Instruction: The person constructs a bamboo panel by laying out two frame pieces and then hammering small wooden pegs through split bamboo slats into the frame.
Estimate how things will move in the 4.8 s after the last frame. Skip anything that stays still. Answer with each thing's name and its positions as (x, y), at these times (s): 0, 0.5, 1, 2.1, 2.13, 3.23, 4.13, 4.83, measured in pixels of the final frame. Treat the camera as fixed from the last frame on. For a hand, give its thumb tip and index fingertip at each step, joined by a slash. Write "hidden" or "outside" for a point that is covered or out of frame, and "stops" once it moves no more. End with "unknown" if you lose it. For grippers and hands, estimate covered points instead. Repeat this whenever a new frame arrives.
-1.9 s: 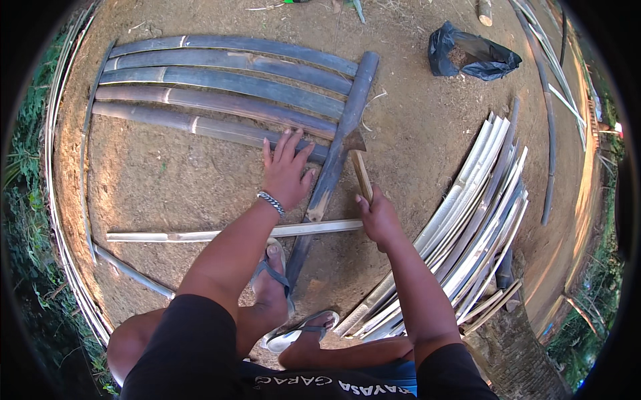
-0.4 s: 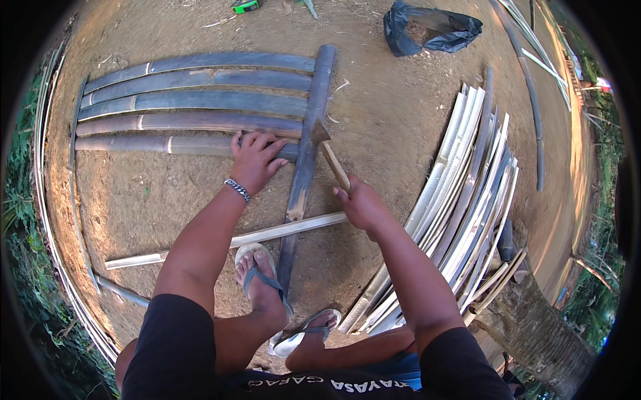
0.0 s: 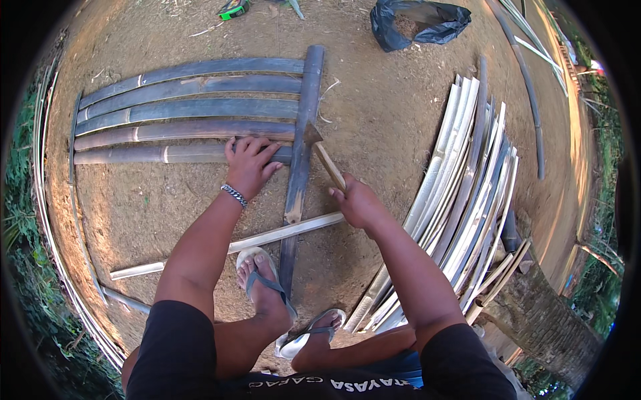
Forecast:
hatchet with wooden handle: (327, 160) (327, 159) (328, 161) (330, 161) (330, 161) (337, 174) (340, 158) (345, 158)
right hand: (332, 190)/(342, 184) (332, 189)/(340, 183) (332, 189)/(340, 182) (333, 189)/(340, 183) (334, 189)/(340, 183) (350, 198)/(350, 175) (350, 175)/(352, 178) (354, 170)/(357, 177)

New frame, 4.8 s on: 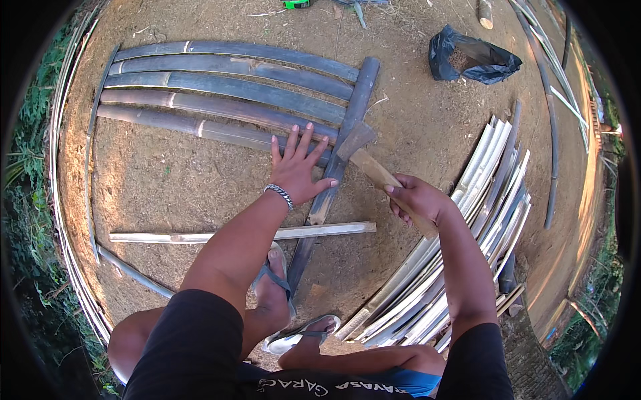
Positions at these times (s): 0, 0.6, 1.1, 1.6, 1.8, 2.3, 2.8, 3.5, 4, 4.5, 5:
hatchet with wooden handle: (379, 174) (372, 181) (375, 198) (364, 213) (371, 184) (379, 220) (367, 188) (369, 189) (380, 185) (394, 215) (366, 184)
right hand: (385, 188)/(386, 194) (379, 208)/(382, 184) (377, 216)/(380, 193) (379, 218)/(377, 195) (380, 212)/(381, 189) (377, 218)/(378, 194) (381, 211)/(381, 192) (378, 211)/(378, 199) (380, 208)/(384, 195) (375, 216)/(380, 203) (376, 208)/(379, 198)

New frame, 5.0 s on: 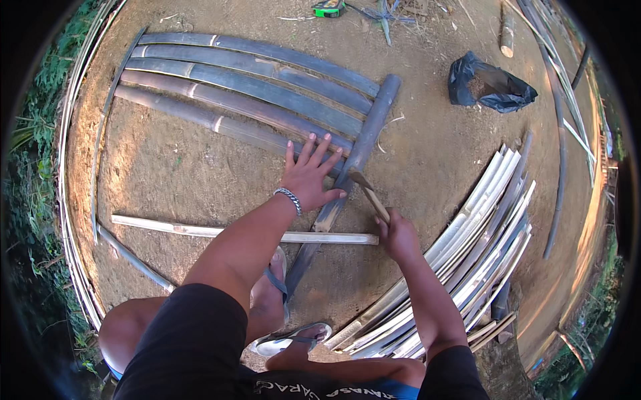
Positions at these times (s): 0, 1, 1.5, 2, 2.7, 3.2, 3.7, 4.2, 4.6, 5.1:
hatchet with wooden handle: (374, 198) (377, 197) (393, 195) (419, 216) (414, 224) stops
narrow bamboo slat with rough knot: (243, 235) (243, 235) (243, 235) (243, 235) (243, 235) (234, 228) (226, 229) (262, 198) (110, 148) (136, 138)
right hand: (381, 222)/(385, 212) (378, 220)/(387, 216) (391, 219)/(400, 212) (401, 245)/(421, 230) (423, 288)/(431, 272) (414, 290)/(422, 270) (361, 243)/(362, 222) (437, 221)/(483, 208) (334, 253)/(351, 226) (315, 251)/(320, 231)

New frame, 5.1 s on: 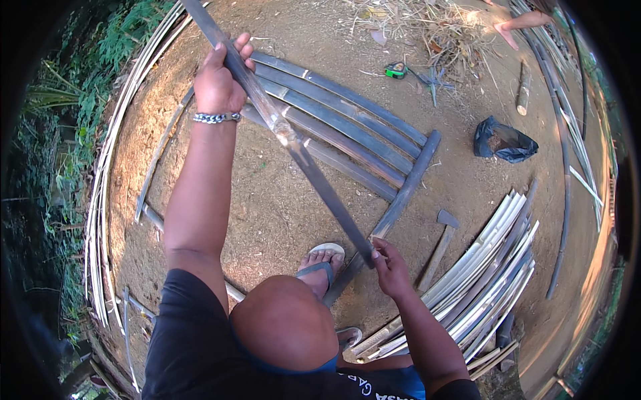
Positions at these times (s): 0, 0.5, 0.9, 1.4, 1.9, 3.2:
narrow bamboo slat with rough knot: (281, 132) (290, 176) (292, 187) (298, 192) (374, 209) hidden
left hand: (216, 48)/(229, 38) (229, 135)/(240, 127) (249, 157)/(256, 156) (260, 163)/(263, 162) (367, 199)/(370, 200) (347, 230)/(343, 222)
right hand: (371, 255)/(375, 242) (397, 260)/(403, 247) (400, 267)/(407, 251) (398, 272)/(405, 259) (395, 292)/(405, 279) (448, 267)/(466, 272)

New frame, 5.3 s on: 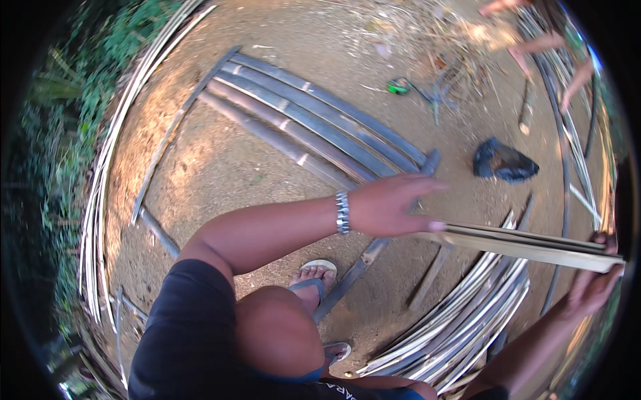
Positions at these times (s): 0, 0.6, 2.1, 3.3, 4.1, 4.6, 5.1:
bamboo slat with pale tan end: (521, 252) (394, 217) (297, 119) (281, 168) (286, 169) (288, 171) (291, 174)
blue-green bamboo slat: (521, 237) (414, 204) (310, 109) (318, 140) stops
left hand: (436, 239)/(443, 188) (347, 214)/(362, 192) (248, 230)/(236, 204) (291, 232)/(294, 210) (327, 222)/(337, 206) (335, 214)/(344, 205) (338, 217)/(346, 210)
right hand: (612, 269)/(613, 241) (440, 275)/(444, 240) (375, 185)/(384, 168) (342, 219)/(350, 203) (362, 261)/(383, 257) (358, 259)/(379, 257) (356, 259)/(377, 256)

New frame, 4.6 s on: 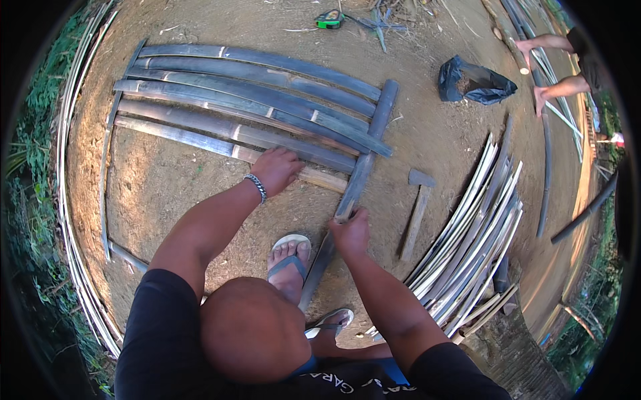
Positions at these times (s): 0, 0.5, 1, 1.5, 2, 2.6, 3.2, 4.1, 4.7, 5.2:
left hand: (293, 179)/(301, 166) (297, 181)/(305, 170) (300, 181)/(305, 167) (300, 180)/(304, 167) (299, 180)/(305, 169) (306, 181)/(313, 171) (307, 180)/(314, 171) (302, 179)/(310, 168) stops
right hand: (332, 220)/(355, 212) (331, 221)/(353, 211) (331, 221)/(352, 212) (331, 221)/(351, 213) (340, 207)/(360, 199) (341, 206)/(360, 195) (342, 205)/(362, 195) (337, 204)/(358, 196) stops

